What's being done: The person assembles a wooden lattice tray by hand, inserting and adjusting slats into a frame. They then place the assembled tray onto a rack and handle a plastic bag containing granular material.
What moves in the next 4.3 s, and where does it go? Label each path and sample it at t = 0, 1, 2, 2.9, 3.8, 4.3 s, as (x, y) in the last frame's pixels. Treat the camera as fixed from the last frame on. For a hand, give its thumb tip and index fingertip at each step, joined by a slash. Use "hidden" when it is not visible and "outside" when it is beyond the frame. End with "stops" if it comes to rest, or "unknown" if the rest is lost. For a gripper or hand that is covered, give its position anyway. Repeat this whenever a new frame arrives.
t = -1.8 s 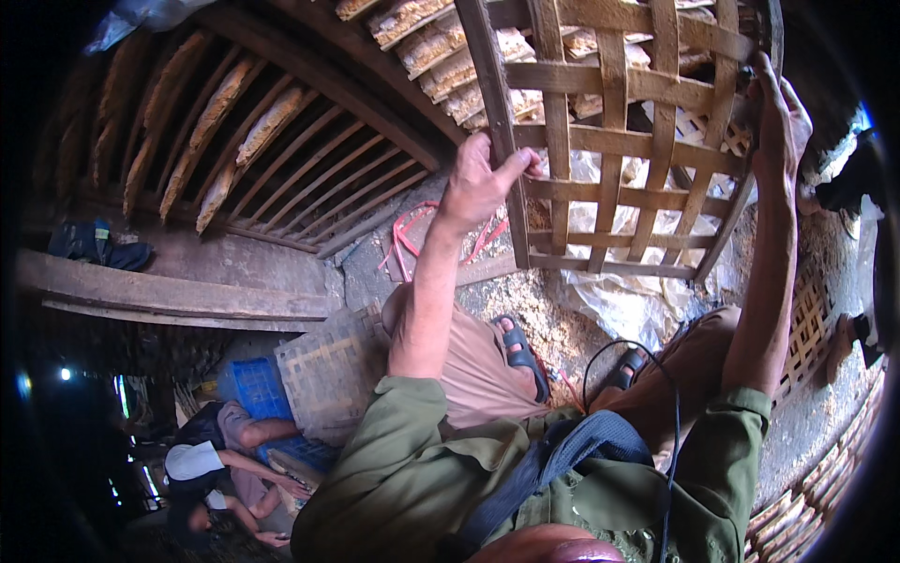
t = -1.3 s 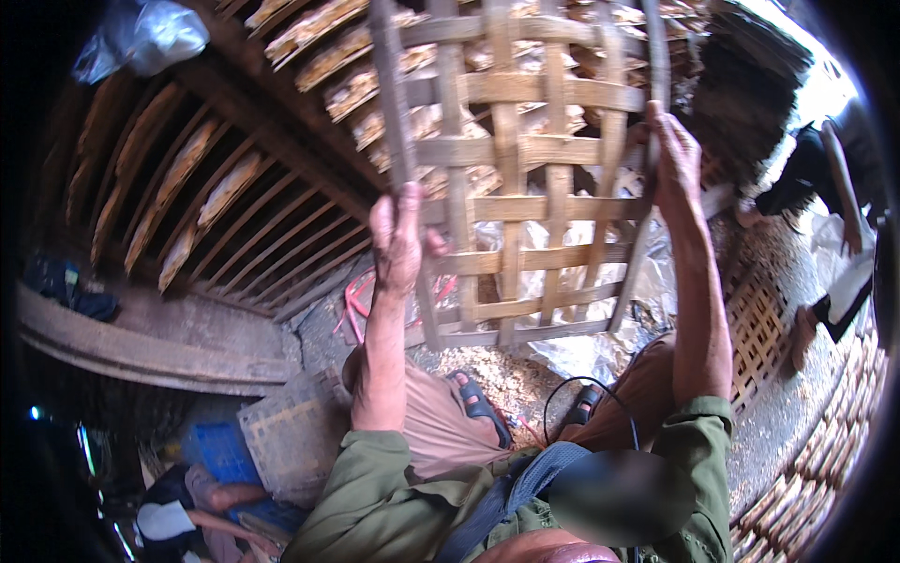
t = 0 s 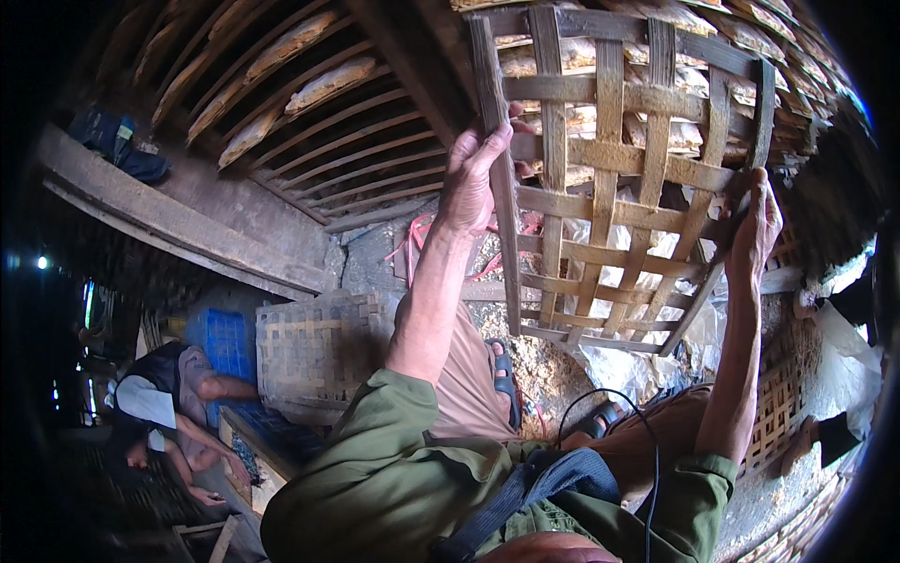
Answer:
woven bamboo lattice tray: (622, 190) (618, 197) (637, 177) (569, 202) (600, 218) (604, 220)
left hand: (504, 127)/(517, 117) (442, 177)/(486, 169) (647, 259)/(608, 156) (464, 145)/(491, 127) (494, 163)/(508, 152) (489, 161)/(504, 153)
right hand: (763, 172)/(742, 175) (760, 174)/(736, 178) (670, 234)/(668, 236) (693, 195)/(701, 176) (740, 186)/(741, 162) (712, 194)/(737, 163)

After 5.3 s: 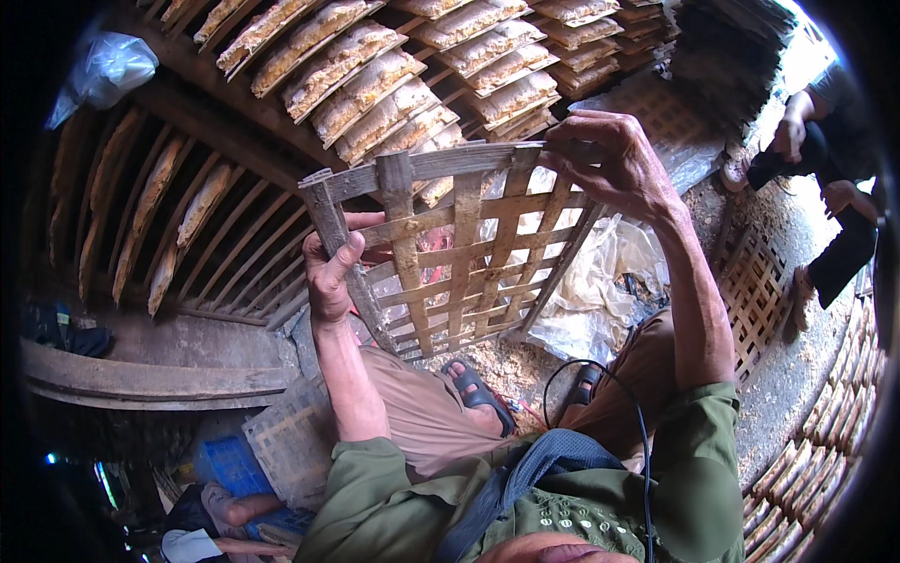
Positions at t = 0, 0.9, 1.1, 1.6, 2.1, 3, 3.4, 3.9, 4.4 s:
woven bamboo lattice tray: (461, 246) (449, 206) (444, 212) (442, 224) (430, 199) (424, 209) (429, 209) (428, 209) (435, 213)
left hand: (355, 234)/(372, 216) (300, 223)/(318, 203) (316, 224)/(331, 207) (307, 224)/(325, 204) (284, 222)/(302, 199) (279, 215)/(294, 195) (277, 214)/(292, 196) (273, 213)/(285, 196) (268, 219)/(277, 204)
right hand: (546, 159)/(552, 149) (560, 102)/(574, 60) (573, 104)/(569, 67) (625, 73)/(609, 80) (541, 133)/(545, 110) (537, 169)/(534, 148) (534, 153)/(534, 141) (544, 178)/(540, 155) (559, 171)/(547, 161)

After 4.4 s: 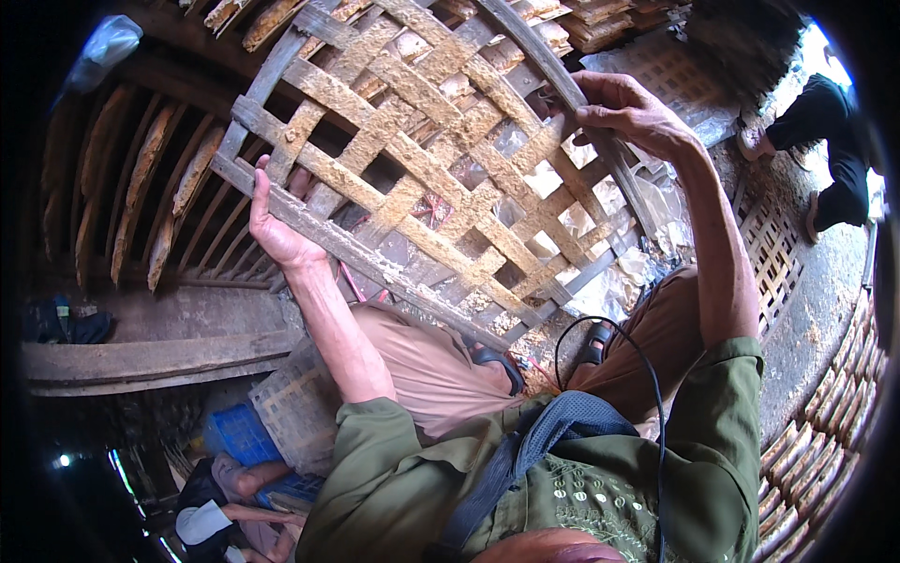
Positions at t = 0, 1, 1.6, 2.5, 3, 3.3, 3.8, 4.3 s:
woven bamboo lattice tray: (436, 155) (435, 141) (442, 132) (412, 174) (491, 104) (494, 92) (501, 82) (504, 84)
left hand: (256, 174)/(266, 158) (256, 178)/(260, 164) (257, 173)/(264, 157) (242, 194)/(253, 171) (372, 150)/(371, 144) (407, 165)/(383, 144) (391, 149)/(381, 136) (392, 152)/(386, 125)
right hand: (573, 111)/(559, 102) (595, 133)/(583, 108) (606, 142)/(603, 115) (562, 104)/(559, 111) (642, 33)/(641, 63) (650, 34)/(645, 58) (658, 35)/(647, 52) (663, 35)/(652, 60)

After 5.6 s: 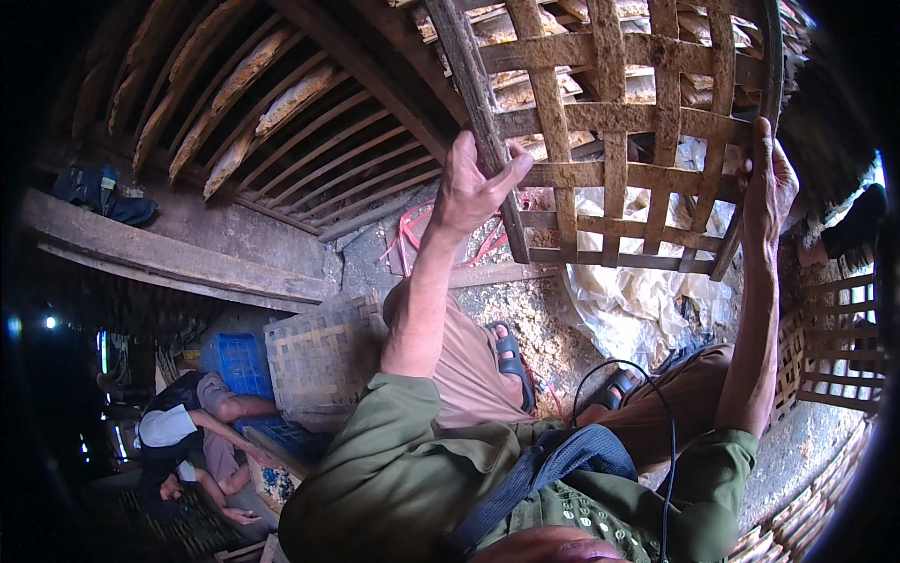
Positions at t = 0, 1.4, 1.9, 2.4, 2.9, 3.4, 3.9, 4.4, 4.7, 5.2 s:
woven bamboo lattice tray: (619, 120) (623, 63) (601, 55) (582, 77) (569, 89) (568, 90) (580, 86) stops
left hand: (520, 164)/(512, 143) (504, 133)/(500, 133) (513, 138)/(511, 142) (464, 127)/(472, 120) (451, 122)/(467, 130) (495, 153)/(490, 146) (488, 151)/(481, 160) (481, 161)/(477, 156) (474, 155)/(474, 160) (468, 168)/(480, 139)
right hand: (758, 124)/(743, 138) (772, 124)/(752, 146) (760, 124)/(741, 138) (748, 122)/(731, 147) (735, 119)/(723, 147) (731, 121)/(724, 151) (739, 122)/(731, 149) (733, 122)/(725, 150) (734, 121)/(726, 149) (740, 118)/(727, 142)

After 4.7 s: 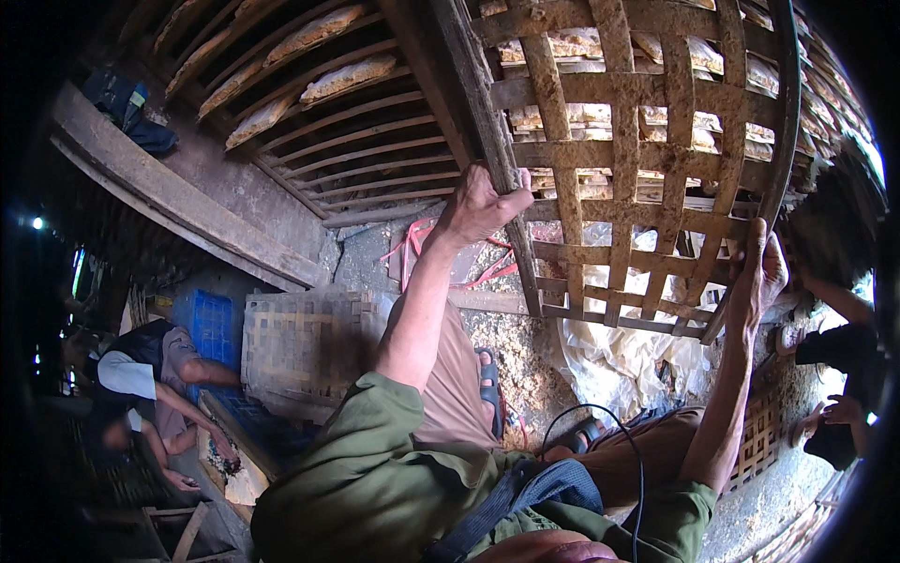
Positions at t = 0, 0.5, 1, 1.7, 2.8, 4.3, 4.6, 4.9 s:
woven bamboo lattice tray: (633, 158) (638, 159) (650, 162) (643, 164) (651, 171) (605, 179) stops
left hand: (524, 190)/(521, 194) (523, 202)/(539, 179) (512, 194)/(516, 181) (473, 151)/(526, 202) (559, 202)/(561, 199) (419, 148)/(472, 131) (409, 161)/(471, 132) (400, 157)/(483, 180)
right hand: (758, 221)/(744, 243) (763, 220)/(747, 237) (770, 225)/(754, 229) (766, 222)/(749, 227) (770, 220)/(754, 230) (746, 225)/(733, 245) (741, 218)/(723, 235) (740, 219)/(723, 235)

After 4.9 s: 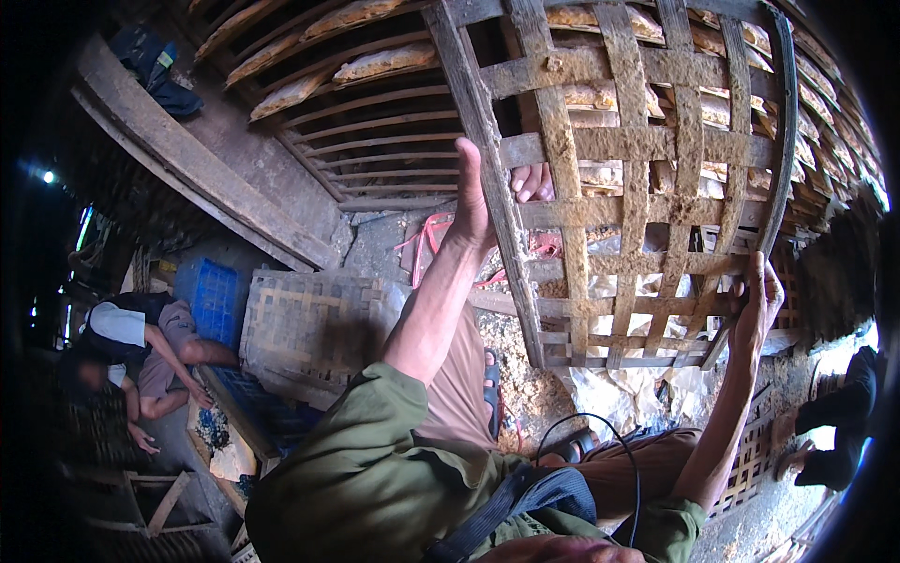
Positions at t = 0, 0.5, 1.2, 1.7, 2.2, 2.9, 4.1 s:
woven bamboo lattice tray: (636, 194) (639, 195) (615, 209) (607, 218) (633, 206) (627, 213) (666, 216)
left hand: (447, 148)/(522, 182) (485, 128)/(533, 176) (477, 120)/(498, 129) (522, 142)/(479, 125) (505, 134)/(519, 128) (527, 139)/(522, 140) (562, 175)/(574, 182)
right hand: (758, 252)/(740, 265) (758, 252)/(743, 274) (739, 249)/(732, 274) (728, 249)/(723, 277) (750, 248)/(737, 269) (741, 250)/(729, 267) (772, 251)/(755, 254)

